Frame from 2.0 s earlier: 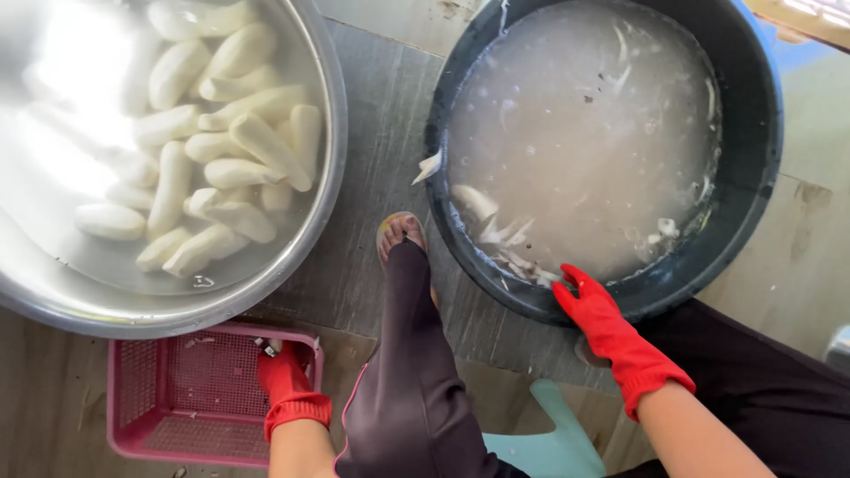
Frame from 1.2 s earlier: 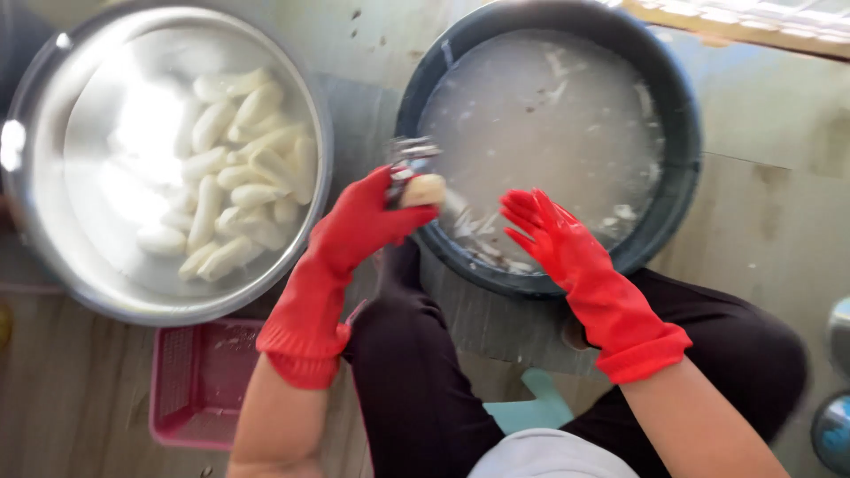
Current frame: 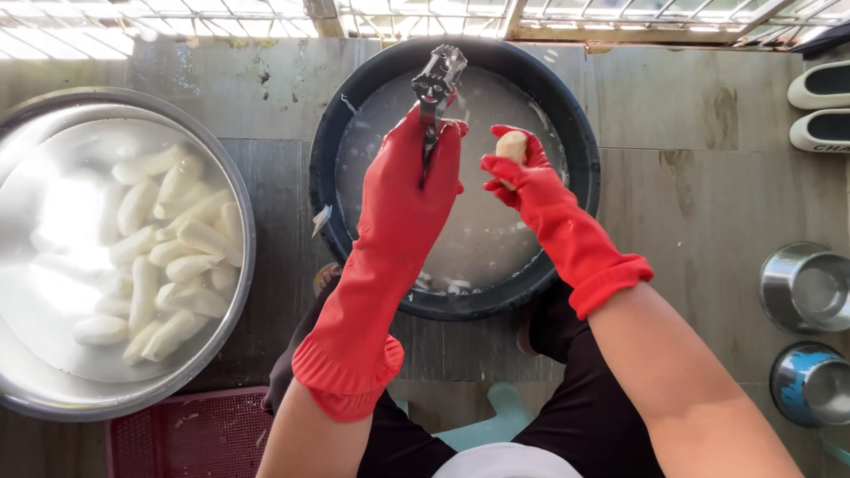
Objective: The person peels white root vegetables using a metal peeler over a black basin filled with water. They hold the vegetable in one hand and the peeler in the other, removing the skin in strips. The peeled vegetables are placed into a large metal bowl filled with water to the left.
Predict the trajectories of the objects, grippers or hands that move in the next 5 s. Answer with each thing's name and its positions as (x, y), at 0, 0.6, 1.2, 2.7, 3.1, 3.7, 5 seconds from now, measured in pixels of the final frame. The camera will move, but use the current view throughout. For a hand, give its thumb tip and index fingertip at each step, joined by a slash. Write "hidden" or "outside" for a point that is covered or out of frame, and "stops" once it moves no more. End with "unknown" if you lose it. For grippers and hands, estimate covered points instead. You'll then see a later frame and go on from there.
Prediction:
metal peeler: (436, 90) (395, 106) (402, 137) (421, 159) (425, 149) (457, 156) (449, 173)
white root vegetable: (510, 153) (460, 203) (471, 223) (463, 242) (465, 231) (499, 157) (518, 191)
left hand: (448, 134)/(453, 124) (407, 135)/(417, 137) (416, 154)/(410, 131) (420, 179)/(418, 140) (426, 174)/(423, 152) (451, 183)/(446, 182) (433, 184)/(441, 184)
right hand: (484, 160)/(502, 134) (456, 192)/(458, 179) (487, 197)/(459, 210) (456, 226)/(457, 221) (468, 211)/(459, 213) (481, 108)/(459, 118) (502, 187)/(489, 183)

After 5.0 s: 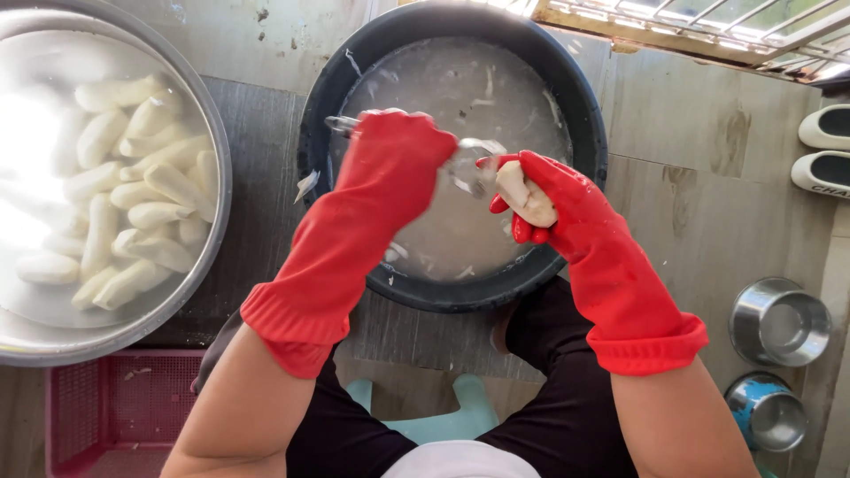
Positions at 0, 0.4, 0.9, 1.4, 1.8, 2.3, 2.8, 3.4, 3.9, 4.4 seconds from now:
metal peeler: (454, 162) (451, 160) (427, 145) (489, 189) (463, 156) (466, 150) (497, 190) (486, 165) (473, 137) (314, 166)
white root vegetable: (526, 194) (524, 199) (521, 195) (522, 190) (522, 192) (524, 187) (526, 191) (549, 193) (545, 191) (549, 162)
left hand: (434, 172)/(444, 173) (424, 166)/(433, 174) (422, 157)/(429, 163) (433, 174)/(441, 188) (422, 157)/(440, 166) (434, 159)/(464, 161) (454, 181)/(497, 178) (467, 159)/(475, 151) (437, 140)/(444, 141) (304, 197)/(306, 189)
right hand: (510, 187)/(496, 180) (522, 171)/(493, 169) (527, 165)/(491, 167) (536, 160)/(491, 172) (543, 160)/(499, 178) (540, 157)/(500, 175) (543, 162)/(508, 185) (564, 156)/(524, 181) (554, 142)/(514, 186) (566, 118)/(519, 121)

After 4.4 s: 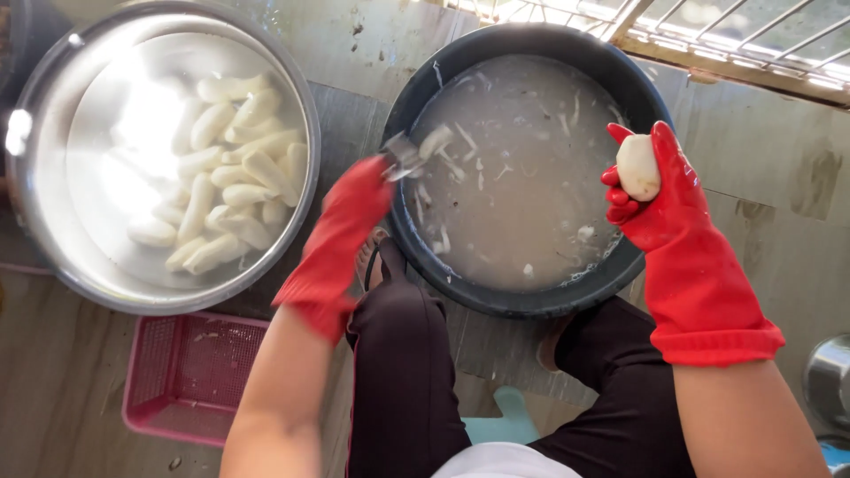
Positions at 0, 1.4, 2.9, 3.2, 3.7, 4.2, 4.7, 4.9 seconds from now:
metal peeler: (401, 158) (589, 186) (566, 171) (548, 153) (584, 178) (579, 162) (579, 203) (602, 179)
white root vegetable: (639, 167) (605, 183) (632, 191) (645, 191) (623, 194) (638, 174) (678, 151) (662, 156)
left hand: (388, 184)/(390, 179) (537, 164)/(548, 164) (520, 159)/(531, 168) (520, 154)/(535, 160) (526, 157)/(542, 168) (558, 187)/(543, 181) (553, 221)/(546, 224) (579, 204)/(566, 206)
right hand: (664, 125)/(611, 128) (617, 138)/(568, 160) (654, 159)/(618, 183) (660, 147)/(619, 180) (638, 159)/(594, 177) (665, 148)/(621, 152) (715, 136)/(675, 108) (702, 143)/(663, 117)

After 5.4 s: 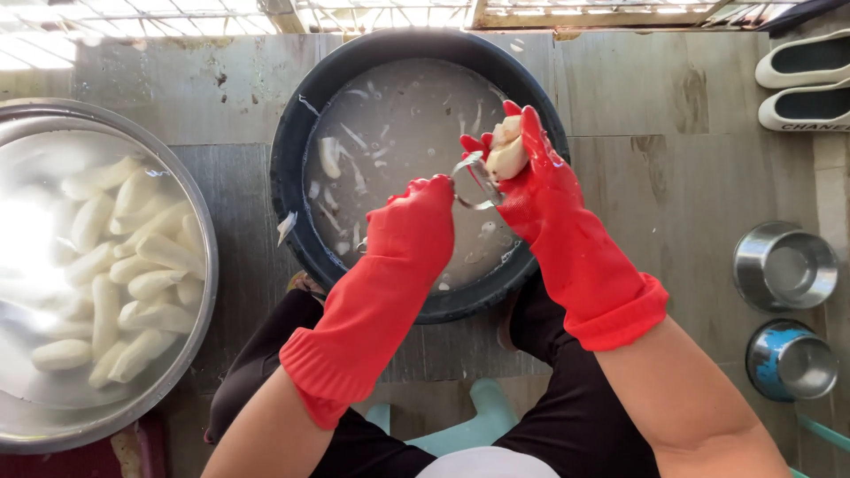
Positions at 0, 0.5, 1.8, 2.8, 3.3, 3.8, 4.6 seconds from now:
metal peeler: (470, 183) (465, 181) (478, 175) (459, 175) (440, 167) (424, 155) (429, 147)
white root vegetable: (507, 149) (518, 147) (495, 164) (484, 164) (492, 156) (494, 158) (485, 174)
left hand: (435, 210)/(443, 214) (420, 207)/(433, 210) (440, 226)/(444, 210) (414, 195)/(423, 201) (394, 195)/(404, 197) (416, 184)/(415, 177) (451, 167)/(448, 160)
right hand: (564, 140)/(524, 100) (557, 129)/(530, 103) (558, 193)/(578, 176) (500, 129)/(502, 135) (501, 131)/(514, 130) (522, 125)/(494, 124) (488, 169)/(471, 138)

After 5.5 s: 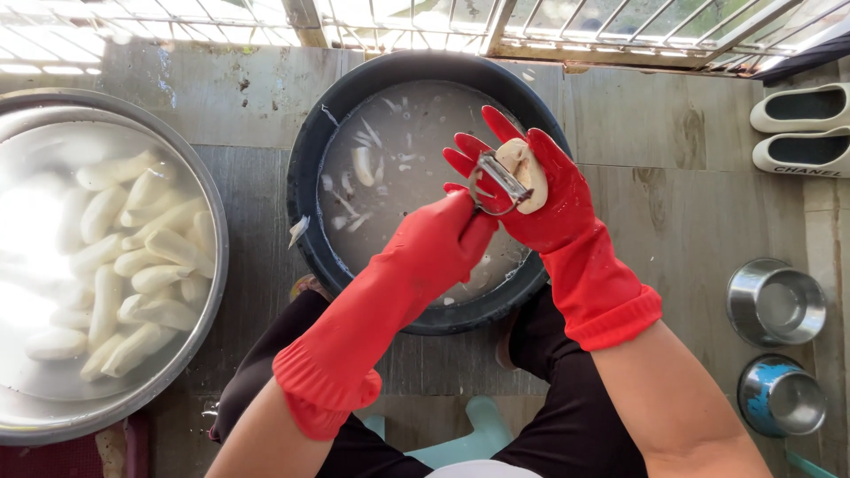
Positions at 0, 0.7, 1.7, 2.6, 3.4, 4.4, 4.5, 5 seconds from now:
metal peeler: (494, 187) (503, 193) (511, 217) (497, 206) (503, 184) (489, 178) (486, 180) (489, 170)
white root vegetable: (525, 174) (520, 170) (534, 173) (525, 182) (509, 150) (520, 162) (517, 165) (522, 156)
left hand: (489, 212)/(474, 238) (487, 223)/(477, 236) (502, 238)/(493, 265) (478, 234)/(476, 240) (500, 207)/(492, 199) (479, 208)/(468, 233) (475, 209)/(464, 235) (486, 200)/(492, 215)
right hand: (534, 142)/(489, 121) (538, 140)/(507, 110) (563, 139)/(524, 112) (550, 140)/(543, 112) (544, 141)/(494, 116) (531, 150)/(532, 128) (530, 145)/(534, 120) (509, 141)/(535, 109)

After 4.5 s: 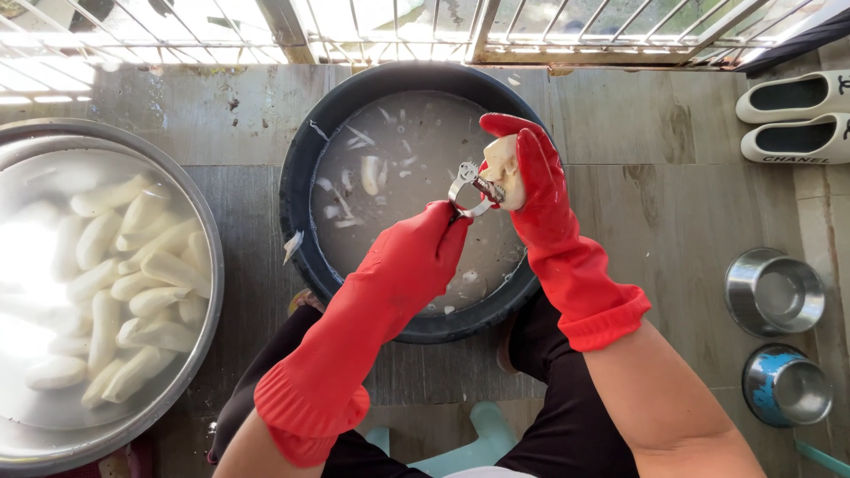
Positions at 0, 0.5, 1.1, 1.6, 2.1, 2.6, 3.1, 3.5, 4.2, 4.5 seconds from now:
metal peeler: (470, 191) (473, 181) (462, 184) (475, 192) (467, 174) (462, 187) (443, 167) (462, 181) (476, 190) (472, 175)
white root vegetable: (505, 171) (509, 163) (524, 159) (518, 163) (504, 167) (496, 176) (500, 163) (497, 170) (491, 182) (504, 175)
left hand: (461, 220)/(451, 246) (471, 211)/(479, 225) (462, 215)/(468, 222) (466, 227)/(471, 240) (468, 205)/(476, 219) (457, 216)/(472, 222) (459, 191)/(478, 194) (444, 205)/(444, 203) (431, 232)/(443, 210) (466, 200)/(461, 208)
right hand: (516, 151)/(519, 126) (495, 149)/(519, 116) (533, 130)/(511, 116) (523, 134)/(515, 106) (487, 164)/(494, 130) (476, 165)/(488, 140) (513, 156)/(496, 131) (487, 169)/(483, 140) (480, 156)/(471, 191) (498, 163)/(480, 152)

